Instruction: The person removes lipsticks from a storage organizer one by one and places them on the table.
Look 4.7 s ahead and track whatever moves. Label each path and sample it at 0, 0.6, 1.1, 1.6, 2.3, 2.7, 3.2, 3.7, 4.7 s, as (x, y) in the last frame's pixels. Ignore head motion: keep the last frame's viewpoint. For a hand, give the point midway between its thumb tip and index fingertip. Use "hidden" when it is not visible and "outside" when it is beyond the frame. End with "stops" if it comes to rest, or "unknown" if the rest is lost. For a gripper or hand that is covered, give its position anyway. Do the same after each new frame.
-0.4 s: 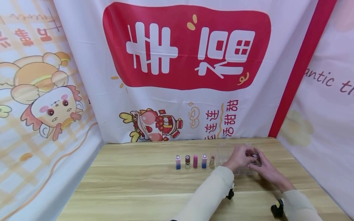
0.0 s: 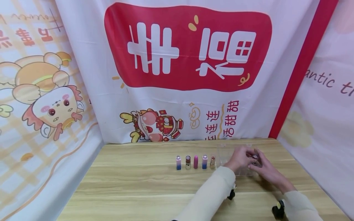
dark red and gold lipstick with a shiny cap: (255, 158) (255, 157) (255, 154) (255, 153) (246, 152) (244, 151) (238, 151) (229, 153) (209, 157)
left hand: (253, 157) (254, 157) (255, 153) (255, 150) (247, 149) (244, 148) (238, 148) (229, 151) (209, 157)

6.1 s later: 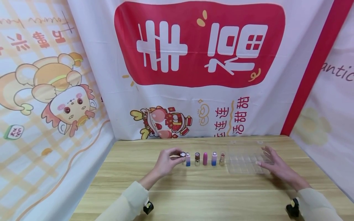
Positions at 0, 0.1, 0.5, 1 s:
left hand: (183, 155) (181, 155) (178, 155) (176, 157)

